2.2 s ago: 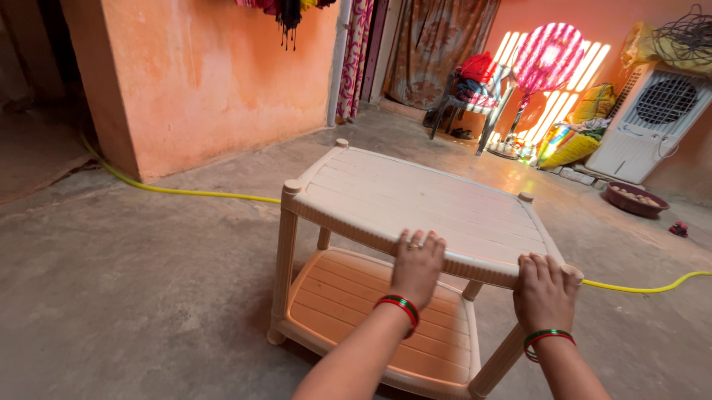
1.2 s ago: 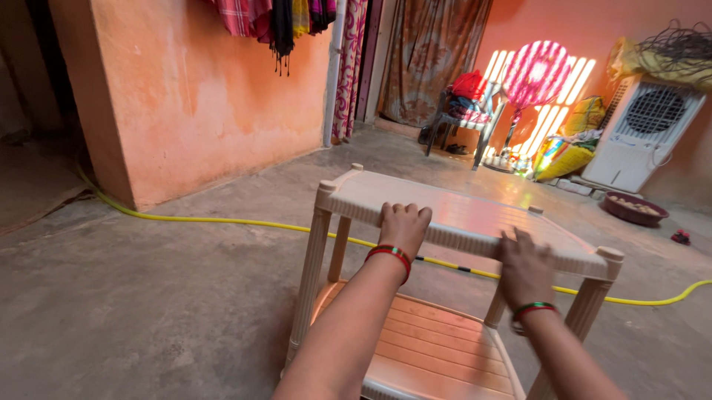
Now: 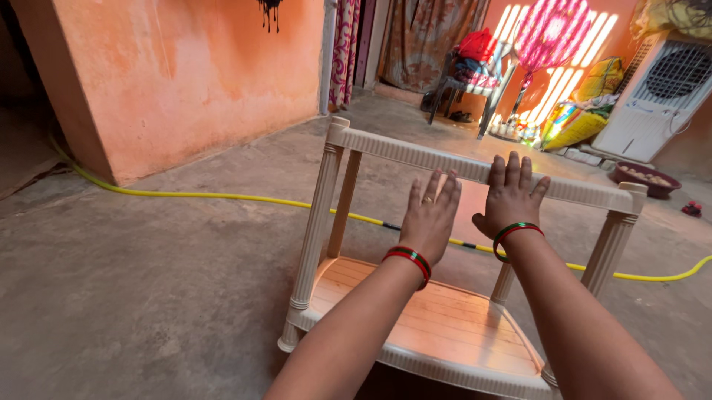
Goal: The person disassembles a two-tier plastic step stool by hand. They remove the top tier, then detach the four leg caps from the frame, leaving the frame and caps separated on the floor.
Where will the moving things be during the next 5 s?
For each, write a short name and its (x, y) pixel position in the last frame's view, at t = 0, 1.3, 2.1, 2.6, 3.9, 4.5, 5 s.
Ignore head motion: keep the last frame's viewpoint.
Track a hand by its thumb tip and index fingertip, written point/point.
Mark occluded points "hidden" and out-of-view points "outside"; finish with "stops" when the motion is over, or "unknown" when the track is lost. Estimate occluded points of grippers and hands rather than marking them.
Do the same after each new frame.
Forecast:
beige two-tier plastic stool: (451, 250) (451, 218) (433, 236) (419, 244) (420, 245) (393, 282) (381, 285)
beige plastic leg cap: (289, 337) (289, 337) (289, 337) (289, 337) (289, 337) (289, 337) (522, 368)
left hand: (440, 216)/(455, 179) (432, 293)/(431, 294) (448, 315)/(446, 310) (455, 293)/(458, 287) (430, 303)/(405, 283) (515, 336)/(485, 320) outside/(492, 317)
right hand: (474, 215)/(502, 155) (493, 299)/(488, 286) (488, 314)/(483, 297) (473, 295)/(467, 279) (438, 309)/(452, 256) (509, 315)/(496, 269) (520, 375)/(524, 347)

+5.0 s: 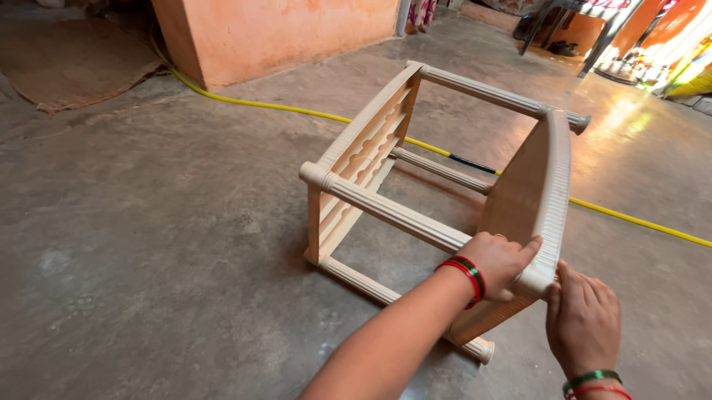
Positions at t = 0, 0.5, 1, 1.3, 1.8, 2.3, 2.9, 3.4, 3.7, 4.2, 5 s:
beige plastic leg cap: (556, 291) hidden hidden hidden (540, 268) (542, 263) (542, 272) hidden hidden hidden (542, 264)
left hand: (514, 301)/(538, 235) (548, 260)/(561, 230) (537, 290)/(559, 224) (535, 296)/(558, 225) (512, 285)/(536, 212) (510, 286)/(536, 212) (523, 251)/(539, 217) (527, 248)/(543, 215) (539, 248)/(549, 225) (528, 252)/(537, 223) (519, 256)/(530, 215)
right hand: (551, 282)/(562, 261) (563, 276)/(569, 272) (556, 280)/(567, 271) (549, 281)/(562, 271) (530, 272)/(543, 269) (525, 291)/(539, 278) (527, 287)/(541, 279) (532, 282)/(546, 278) (548, 271)/(551, 272) (546, 272)/(549, 274) (529, 282)/(542, 270)

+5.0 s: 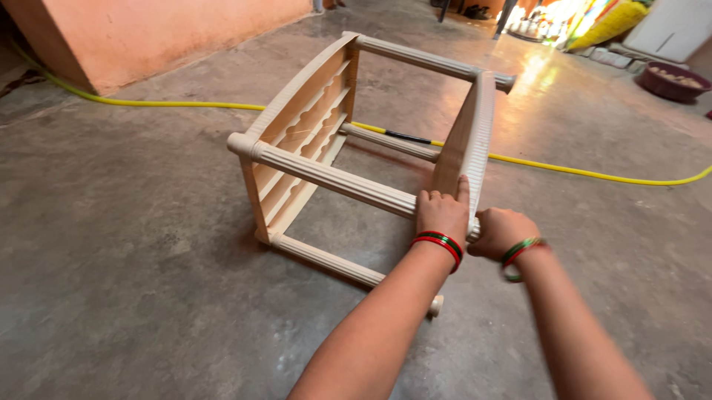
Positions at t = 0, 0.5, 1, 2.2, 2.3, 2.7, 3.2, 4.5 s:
left hand: (456, 220)/(461, 178) (454, 214)/(458, 175) (452, 213)/(454, 179) (454, 204)/(451, 172) (454, 212)/(452, 175) (452, 207)/(452, 178) (452, 209)/(451, 179) (461, 210)/(459, 185)
right hand: (469, 244)/(478, 230) (472, 243)/(479, 229) (467, 250)/(473, 235) (472, 225)/(477, 223) (466, 231)/(475, 229) (470, 229)/(476, 227) stops

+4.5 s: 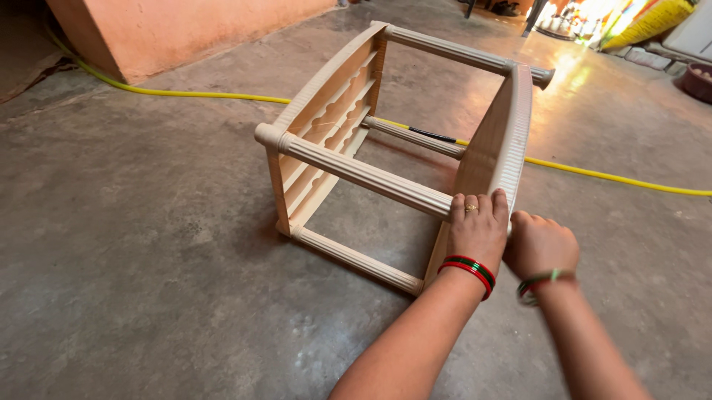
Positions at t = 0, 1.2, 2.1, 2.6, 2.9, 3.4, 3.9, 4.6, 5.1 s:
left hand: (495, 217)/(494, 191) (497, 223)/(498, 197) (489, 218)/(493, 192) (483, 227)/(490, 194) (488, 224)/(498, 189) (481, 235)/(489, 182) (490, 217)/(497, 179) stops
right hand: (506, 233)/(514, 231) (503, 246)/(509, 234) (503, 233)/(513, 225) (507, 237)/(509, 235) (504, 238)/(509, 228) (505, 239)/(514, 228) (509, 238)/(518, 224) (510, 235)/(524, 211) (511, 230)/(515, 220)

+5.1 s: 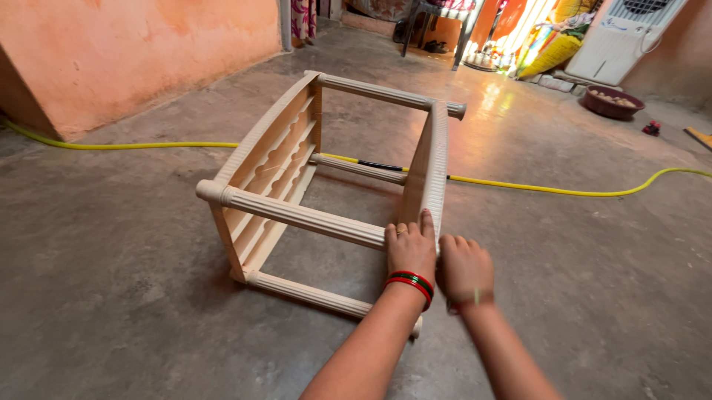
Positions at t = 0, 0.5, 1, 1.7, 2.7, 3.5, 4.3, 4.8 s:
left hand: (424, 240)/(422, 209) (434, 267)/(420, 209) (432, 263)/(420, 210) (424, 251)/(421, 212) (425, 239)/(433, 213) (430, 261)/(435, 217) (422, 242)/(433, 216) (427, 248)/(433, 217)
right hand: (440, 254)/(443, 244) (440, 267)/(442, 258) (441, 274)/(442, 264) (443, 270)/(446, 255) (438, 267)/(443, 256) (440, 257)/(446, 247) (441, 263)/(443, 259) (442, 266)/(446, 263)

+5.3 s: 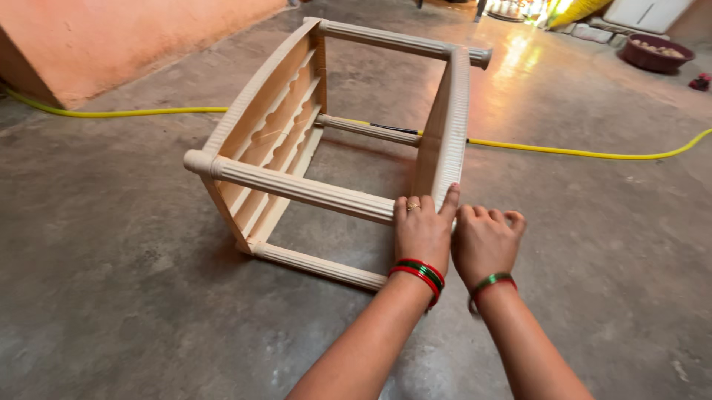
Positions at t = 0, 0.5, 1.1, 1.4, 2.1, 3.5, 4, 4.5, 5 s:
beige two-tier plastic stool: (334, 158) (329, 152) (340, 158) (335, 166) (347, 173) (349, 179) stops
beige plastic leg cap: (458, 226) (457, 224) (464, 227) (466, 235) (466, 248) (660, 356) (676, 377) stops
left hand: (441, 215)/(454, 182) (440, 219)/(451, 182) (443, 219)/(460, 184) (447, 254)/(462, 193) (443, 275)/(465, 198) (654, 398)/(683, 362) outside/(682, 387) outside/(696, 390) outside/(701, 388)
right hand: (462, 229)/(462, 222) (463, 235)/(465, 214) (468, 239)/(475, 229) (475, 257)/(475, 242) (469, 277)/(475, 270) (646, 361)/(654, 351) (660, 375)/(676, 372) (669, 384)/(686, 376) (669, 382)/(678, 372)

